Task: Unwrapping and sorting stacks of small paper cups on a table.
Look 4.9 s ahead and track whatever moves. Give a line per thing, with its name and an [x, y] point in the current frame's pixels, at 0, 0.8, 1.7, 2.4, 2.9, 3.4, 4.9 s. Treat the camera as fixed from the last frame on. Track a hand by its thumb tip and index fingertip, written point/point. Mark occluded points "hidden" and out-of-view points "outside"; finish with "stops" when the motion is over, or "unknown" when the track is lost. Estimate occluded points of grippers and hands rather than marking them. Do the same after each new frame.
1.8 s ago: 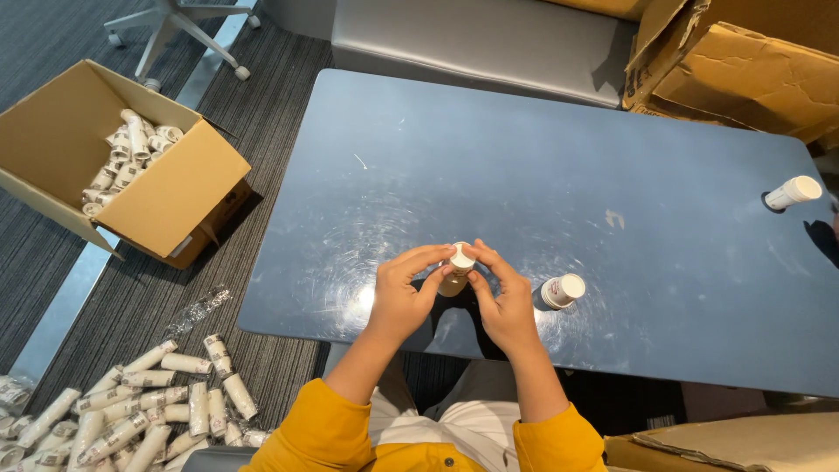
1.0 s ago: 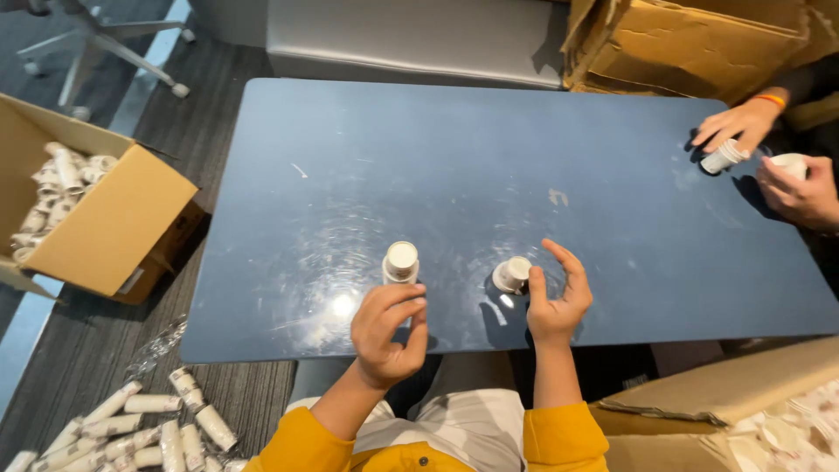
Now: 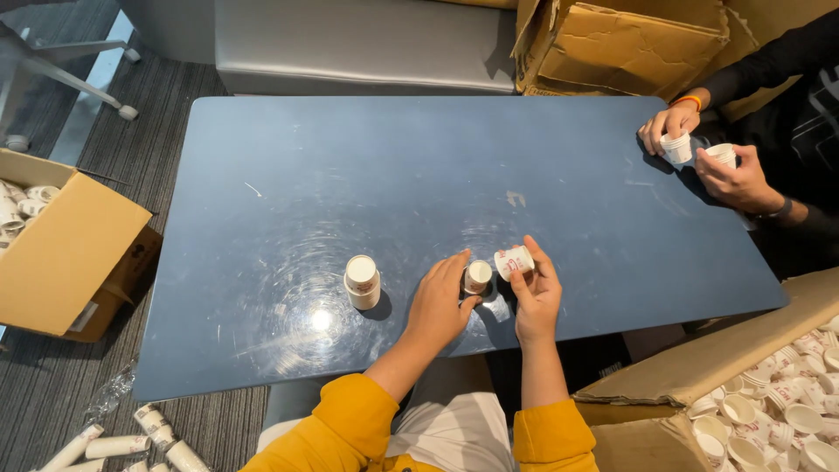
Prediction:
small white paper cup: [514, 262] [384, 261] [370, 272] [363, 269] [363, 269] [363, 269] hidden
small white paper cup: [477, 275] [477, 275] [477, 275] [475, 276] [516, 269] [447, 268] [360, 263]
left hand: [478, 298]/[468, 251] [359, 274]/[356, 245] [353, 285]/[353, 262] [466, 292]/[461, 254] [476, 298]/[465, 257] [429, 292]/[428, 254] [418, 312]/[419, 287]
right hand: [512, 269]/[526, 240] [397, 273]/[401, 231] [383, 291]/[381, 258] [464, 285]/[475, 256] [518, 271]/[532, 254] [461, 275]/[461, 237] [456, 284]/[476, 252]

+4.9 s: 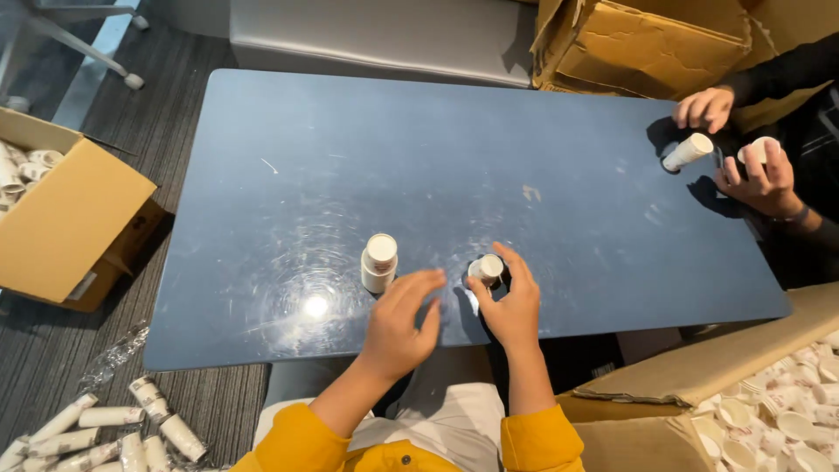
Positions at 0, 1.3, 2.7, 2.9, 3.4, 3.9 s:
small white paper cup: [486, 270] [395, 226] [381, 251] [381, 251] [381, 251] hidden
small white paper cup: hidden hidden [478, 269] [480, 271] [492, 272] [414, 236]
left hand: [436, 304]/[440, 279] [388, 250]/[394, 239] [372, 303]/[374, 293] [459, 299]/[453, 255] [475, 290]/[487, 257] [389, 266]/[401, 229]
right hand: [472, 278]/[495, 247] [419, 255]/[427, 214] [480, 259]/[495, 235] [477, 279]/[488, 249] [485, 281]/[495, 259] [425, 249]/[425, 209]

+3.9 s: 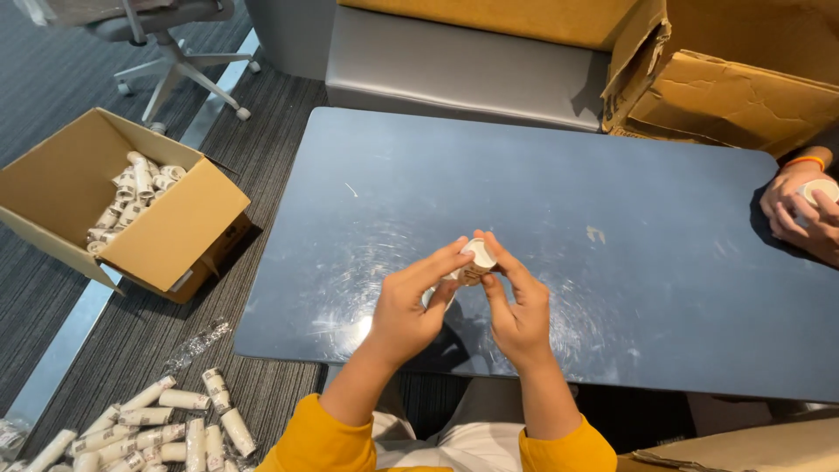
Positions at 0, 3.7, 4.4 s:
small white paper cup: [476, 260] [442, 264] [442, 264]
left hand: [451, 284]/[468, 251] [363, 267]/[362, 260] [375, 313]/[371, 292]

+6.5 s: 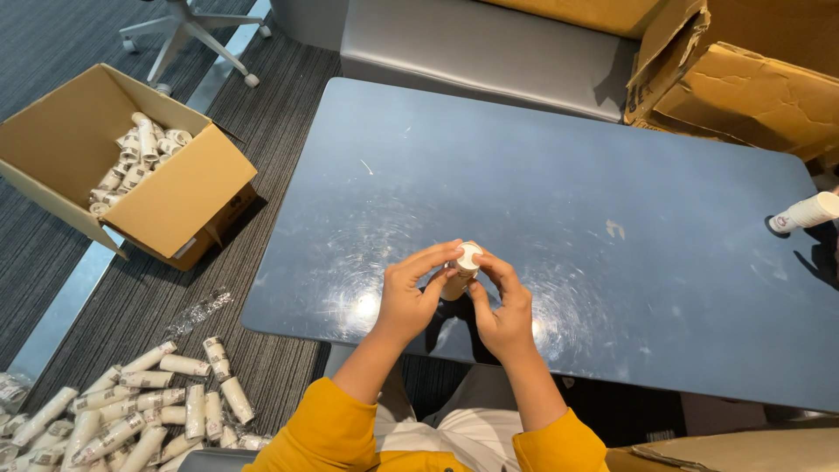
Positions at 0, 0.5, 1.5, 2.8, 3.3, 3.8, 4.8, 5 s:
small white paper cup: [467, 258] [445, 244] stops
clear plastic sleeve: hidden hidden hidden hidden hidden [701, 200] [430, 182] [430, 184]
left hand: [448, 269]/[458, 248] [461, 302]/[436, 236] unknown
right hand: [471, 282]/[476, 258] [456, 302]/[506, 249] outside outside unknown

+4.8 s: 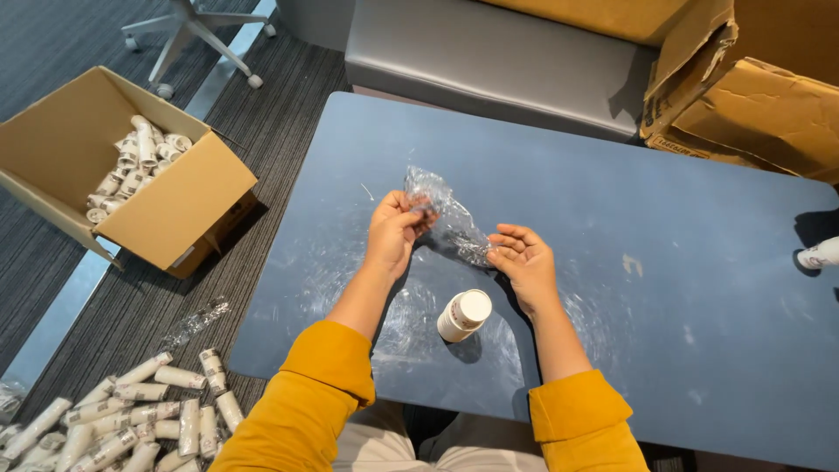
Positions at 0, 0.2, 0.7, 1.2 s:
clear plastic sleeve: [448, 218] [448, 222] [464, 235] [468, 238]
left hand: [420, 207]/[410, 205] [410, 199]/[411, 180] [416, 207]/[413, 208] [415, 206]/[413, 209]
right hand: [489, 255]/[496, 229] [489, 254]/[495, 228] [517, 234]/[514, 223] [524, 231]/[519, 222]

